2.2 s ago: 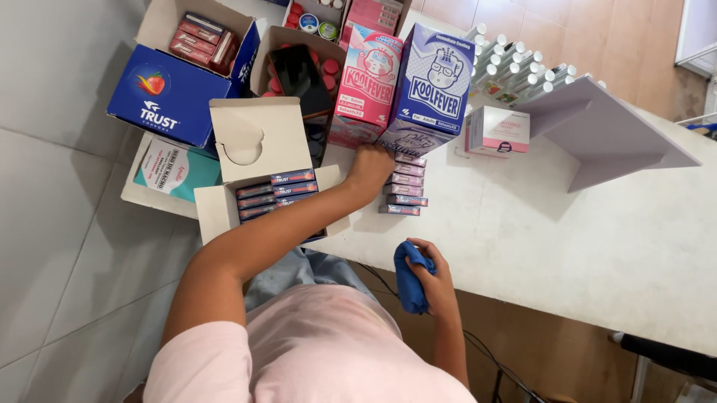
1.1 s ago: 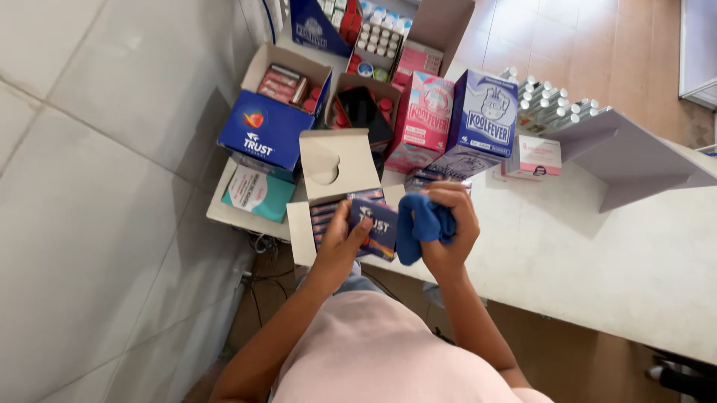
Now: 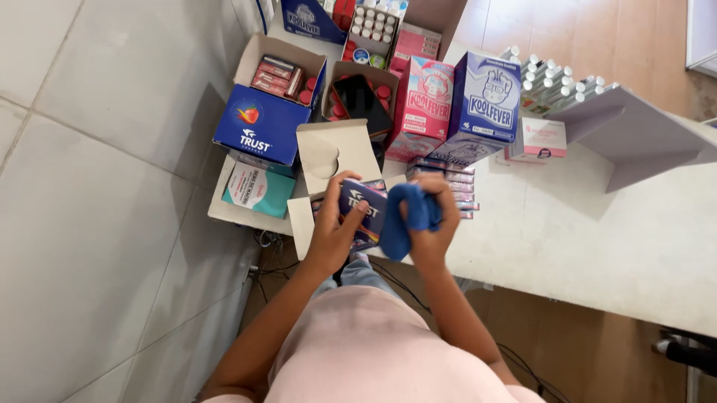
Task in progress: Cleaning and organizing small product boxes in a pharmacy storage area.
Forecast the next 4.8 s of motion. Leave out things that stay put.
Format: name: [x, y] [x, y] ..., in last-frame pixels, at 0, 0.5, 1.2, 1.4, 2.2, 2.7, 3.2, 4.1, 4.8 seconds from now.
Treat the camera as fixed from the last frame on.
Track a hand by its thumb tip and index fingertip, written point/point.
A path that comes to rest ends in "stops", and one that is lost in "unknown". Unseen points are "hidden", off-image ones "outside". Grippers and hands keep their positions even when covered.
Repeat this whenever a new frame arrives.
blue cleaning cloth: [407, 217] [394, 218] [388, 219] [400, 199] [409, 222] [404, 224] [414, 211] [420, 213] [429, 208]
small blue Trust box: [363, 209] [357, 202] [371, 180] [363, 192] [349, 200] [348, 196] [367, 201] [385, 224] [379, 212]
left hand: [362, 201]/[354, 174] [369, 218]/[345, 180] [356, 200]/[369, 169] [360, 208]/[369, 169] [358, 202]/[354, 182] [347, 205]/[338, 191] [369, 204]/[364, 182] [387, 235]/[387, 210] [386, 222]/[372, 209]
right hand: [397, 199]/[411, 189] [383, 204]/[397, 190] [378, 206]/[391, 190] [390, 190]/[401, 176] [394, 213]/[403, 197] [392, 216]/[399, 202] [406, 197]/[419, 186] [416, 208]/[416, 191] [419, 196]/[429, 185]

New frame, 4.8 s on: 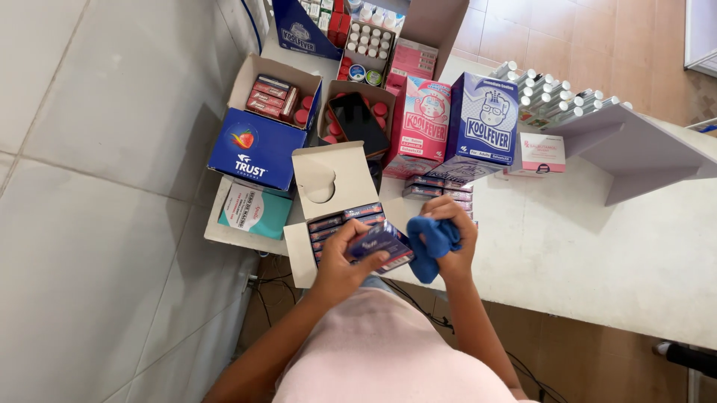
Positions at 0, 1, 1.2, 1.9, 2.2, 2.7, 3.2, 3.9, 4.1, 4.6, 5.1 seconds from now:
blue cleaning cloth: [430, 244] [397, 266] [427, 238] [422, 230] [384, 264] [400, 265] [422, 263] [432, 282] [454, 287] [452, 289] [458, 279]
small blue Trust box: [380, 247] [384, 234] [394, 256] [401, 203] [380, 227] [366, 265] hidden hidden hidden hidden hidden
left hand: [388, 258]/[373, 244] [369, 251]/[392, 210] [386, 273]/[394, 217] [391, 223]/[383, 202] [368, 241]/[370, 228] [358, 268]/[361, 250] [363, 253]/[353, 230] [348, 241]/[335, 223] [371, 240]/[350, 206] [409, 191]/[410, 183] [427, 193]/[434, 175]
right hand: [420, 232]/[430, 221] [400, 246]/[411, 240] [422, 224]/[434, 218] [418, 219]/[432, 208] [390, 256]/[396, 244] [397, 259]/[382, 233] [419, 261]/[411, 233] [431, 277]/[424, 251] [450, 277]/[444, 253] [449, 280]/[447, 259] [455, 269]/[454, 248]

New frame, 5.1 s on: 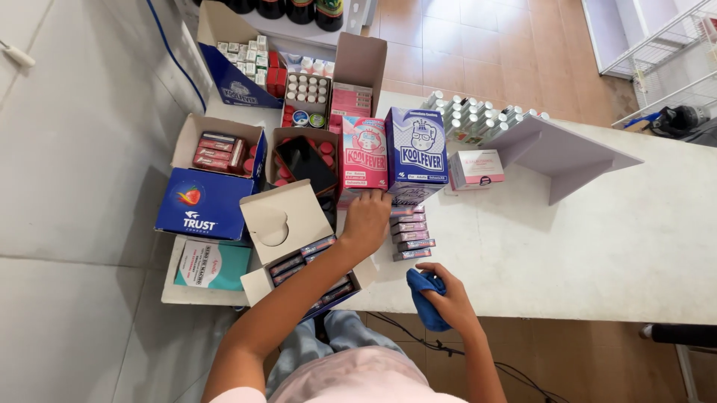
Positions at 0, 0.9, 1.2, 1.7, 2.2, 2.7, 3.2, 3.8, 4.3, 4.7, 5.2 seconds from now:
blue cleaning cloth: [427, 297] [382, 285] [363, 299] [326, 313] [375, 279] [371, 298] [382, 269] [351, 264] [336, 279] [342, 292] [348, 277]
small blue Trust box: hidden [331, 288] [325, 300] [324, 273] [323, 285] [319, 268] [327, 271] [315, 254] [312, 250] [317, 263] [324, 274]
left hand: [382, 218]/[385, 200] [327, 295]/[316, 279] [326, 303]/[319, 288] [317, 299]/[316, 281] [322, 293]/[315, 275] [298, 260]/[300, 245] [337, 287]/[331, 261] [325, 262]/[318, 253] [295, 266]/[309, 252] [296, 263]/[309, 256] [297, 271]/[332, 255]
right hand: [421, 287]/[418, 267] [379, 281]/[376, 260] [361, 293]/[358, 271] [329, 309]/[324, 289] [366, 268]/[370, 260] [364, 288]/[367, 276] [372, 253]/[377, 246] [345, 255]/[359, 245] [338, 274]/[337, 256] [343, 288]/[342, 270] [343, 266]/[352, 256]

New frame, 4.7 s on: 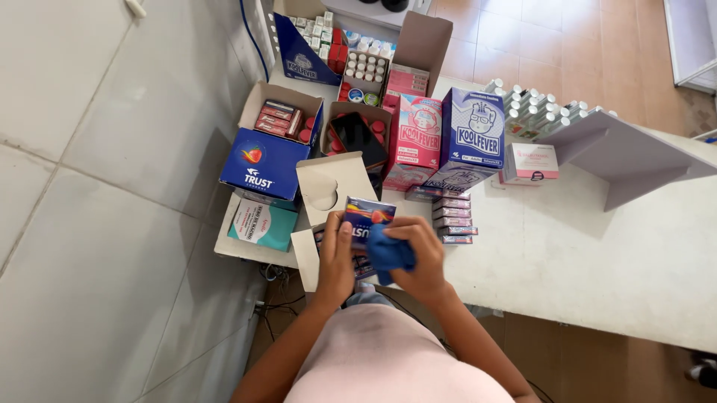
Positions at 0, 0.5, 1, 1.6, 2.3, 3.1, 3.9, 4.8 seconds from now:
blue cleaning cloth: [389, 253] [396, 240] [405, 228] [421, 219] [394, 232] [434, 254] [470, 251] [483, 253]
small blue Trust box: [369, 223] [368, 238] [373, 238] [377, 237] [371, 238] [386, 252] [375, 249] hidden
left hand: [347, 221]/[357, 218] [342, 232]/[374, 224] [354, 225]/[370, 201] [366, 232]/[364, 227] [366, 255]/[376, 194] [398, 264]/[396, 238] [373, 261]/[369, 243] [427, 218]/[422, 195]
right hand: [389, 251]/[392, 232] [393, 229]/[403, 220] [399, 220]/[406, 207] [415, 205]/[425, 200] [393, 223]/[398, 217] [434, 236]/[445, 236] [465, 241]/[474, 232] [477, 243]/[483, 236]

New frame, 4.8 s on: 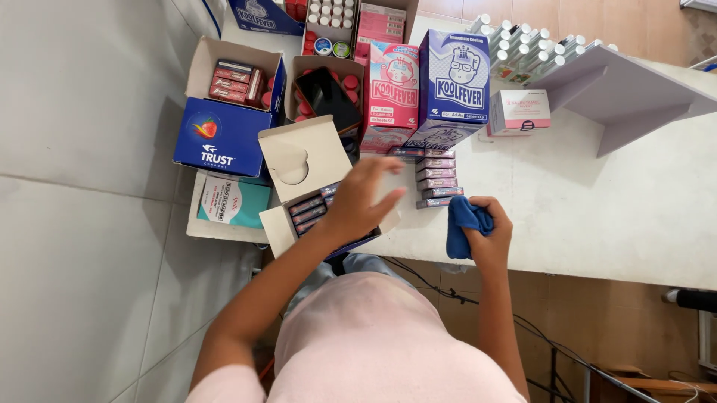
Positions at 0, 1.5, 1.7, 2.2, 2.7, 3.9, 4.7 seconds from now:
blue cleaning cloth: [466, 224] [354, 223] [347, 254] [375, 231] [388, 260] [385, 250] [387, 236]
small blue Trust box: [408, 153] [340, 223] [323, 223] [345, 249] [343, 247] [359, 262] [328, 213]
left hand: [401, 193]/[396, 167] [325, 246]/[338, 205] [302, 263]/[328, 204] [350, 260]/[344, 218] [348, 256]/[348, 235] [391, 308]/[353, 229] [329, 219]/[314, 196]
right hand: [459, 213]/[466, 205] [354, 218]/[353, 197] [346, 247]/[347, 230] [362, 226]/[365, 209] [384, 259]/[378, 239] [371, 238]/[381, 226] [377, 223]/[391, 214]

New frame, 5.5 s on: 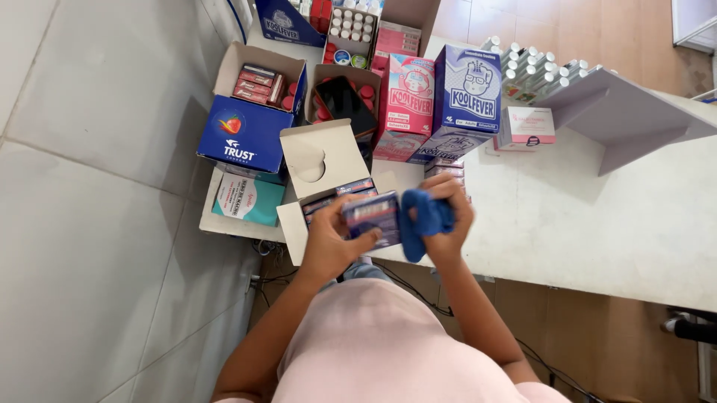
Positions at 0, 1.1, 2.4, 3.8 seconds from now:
blue cleaning cloth: [423, 221] [391, 243] [423, 218] [451, 238]
left hand: [380, 234]/[373, 205] [364, 225]/[363, 196] [359, 234]/[373, 210] [353, 239]/[345, 223]
right hand: [409, 206]/[426, 200] [388, 236]/[394, 224] [425, 204]/[423, 196] [458, 221]/[448, 212]

